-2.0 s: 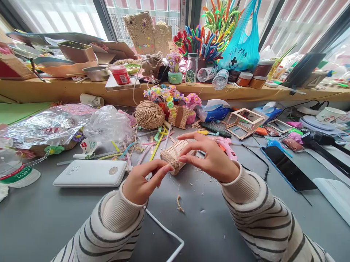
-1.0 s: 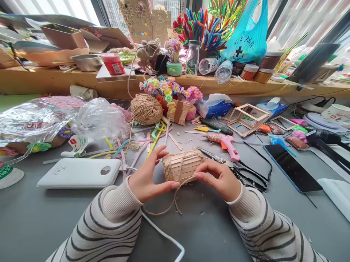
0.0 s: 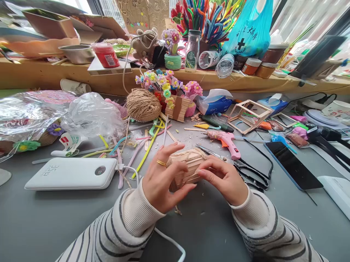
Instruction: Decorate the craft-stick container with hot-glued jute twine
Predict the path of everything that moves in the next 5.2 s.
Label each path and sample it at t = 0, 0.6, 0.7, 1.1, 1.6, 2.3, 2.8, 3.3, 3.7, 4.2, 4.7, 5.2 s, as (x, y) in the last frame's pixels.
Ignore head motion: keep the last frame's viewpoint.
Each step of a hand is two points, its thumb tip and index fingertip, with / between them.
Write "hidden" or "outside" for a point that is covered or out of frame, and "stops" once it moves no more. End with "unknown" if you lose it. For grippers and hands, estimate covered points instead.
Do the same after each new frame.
strand of jute twine: (191, 174) (195, 170) (195, 170) (196, 165) stops
left hand: (191, 181)/(186, 173) (187, 171)/(189, 170) (186, 171)/(188, 169) (182, 175)/(195, 167) (182, 176)/(193, 171) (181, 178)/(191, 171) (180, 178)/(190, 169) (177, 179)/(189, 173) (178, 175)/(191, 173) (180, 175)/(194, 172) stops
right hand: (198, 172)/(198, 175) (202, 171)/(201, 174) (204, 169)/(202, 172) (207, 166)/(203, 167) (209, 164)/(206, 158) (207, 163)/(205, 153) (204, 164)/(204, 154) (203, 165)/(204, 155) (204, 165)/(204, 155) (204, 164)/(203, 155) (211, 161)/(205, 154) (204, 164)/(204, 154)

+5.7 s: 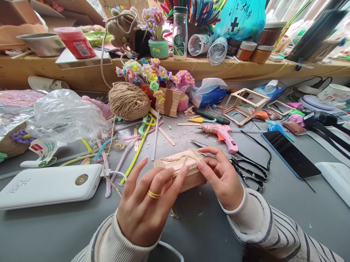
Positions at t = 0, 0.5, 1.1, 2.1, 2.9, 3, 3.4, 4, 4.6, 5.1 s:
pink hot glue gun: (221, 132) (221, 132) (221, 132) (221, 132) (221, 132) (221, 132) (221, 131) (223, 130) (232, 129) (228, 135)
strand of jute twine: (191, 165) (191, 166) (191, 167) (195, 166) (190, 157) (191, 157) (191, 157) (191, 157) (188, 159) (188, 163)
left hand: (165, 181)/(186, 173) (167, 183)/(186, 174) (168, 187)/(183, 171) (188, 198)/(198, 183) (177, 175)/(191, 166) (177, 176)/(191, 167) (177, 176)/(191, 166) (179, 179)/(190, 173) (176, 175)/(185, 169) (172, 182)/(182, 178)
right hand: (200, 164)/(199, 153) (200, 162)/(199, 152) (200, 164)/(200, 153) (204, 159)/(199, 152) (232, 134)/(233, 138) (228, 135)/(232, 140) (213, 135)/(226, 137) (222, 134)/(228, 132) (229, 139)/(239, 134) (225, 146)/(237, 135)

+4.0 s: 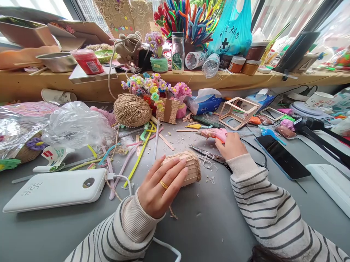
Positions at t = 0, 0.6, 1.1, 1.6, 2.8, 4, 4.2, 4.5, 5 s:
pink hot glue gun: (218, 135) (225, 135) (219, 140) (213, 142) (214, 143) (217, 143) stops
strand of jute twine: (188, 160) (186, 162) (185, 165) (186, 172) stops
left hand: (178, 181)/(188, 174) (175, 177)/(183, 171) (172, 183)/(180, 179) stops
right hand: (218, 139)/(224, 137) (224, 143)/(233, 139) (219, 150)/(229, 140) (215, 153)/(225, 140) (216, 156)/(227, 140) (218, 154)/(229, 142) (219, 152)/(230, 142) stops

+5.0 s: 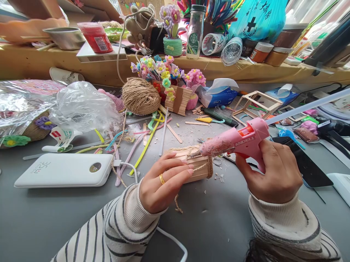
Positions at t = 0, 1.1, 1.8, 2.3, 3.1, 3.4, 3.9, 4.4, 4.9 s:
pink hot glue gun: (243, 139) (246, 139) (251, 138) (253, 137) (258, 136) (258, 136) (258, 137) (260, 137) (263, 138)
right hand: (236, 148)/(251, 140) (241, 150)/(254, 138) (244, 149)/(259, 136) (245, 148)/(260, 137) (254, 148)/(263, 136) (252, 149)/(261, 136) (251, 149)/(264, 132) (254, 147)/(266, 138) (258, 151)/(271, 131)

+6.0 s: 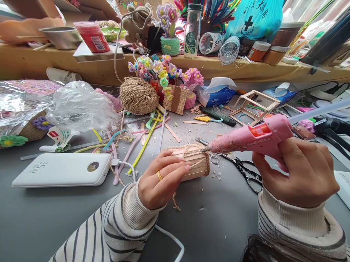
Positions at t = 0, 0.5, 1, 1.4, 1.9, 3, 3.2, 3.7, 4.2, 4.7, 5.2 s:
pink hot glue gun: (259, 137) (261, 139) (257, 125) (229, 133) stops
left hand: (179, 173)/(190, 170) (179, 172)/(191, 169) (179, 172)/(190, 172) (178, 171)/(188, 170) (177, 175)/(189, 174) (174, 181)/(185, 174) (172, 181)/(184, 170) (174, 174)/(190, 170) stops
right hand: (256, 149)/(270, 128) (260, 151)/(272, 130) (245, 135)/(261, 130) (226, 131)/(235, 129) (205, 169)/(203, 162) (213, 166)/(211, 166) stops

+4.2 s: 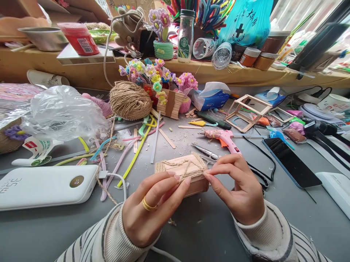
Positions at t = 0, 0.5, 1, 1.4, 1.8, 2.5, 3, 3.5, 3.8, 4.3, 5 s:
right hand: (211, 174)/(208, 175) (210, 174)/(208, 174) (208, 174)/(207, 174) (209, 175)/(207, 173) (209, 175)/(208, 173) (212, 177)/(210, 172) (215, 193)/(209, 173) (211, 192)/(207, 171) (210, 191)/(206, 169) (210, 191)/(206, 166) (206, 192)/(200, 169)

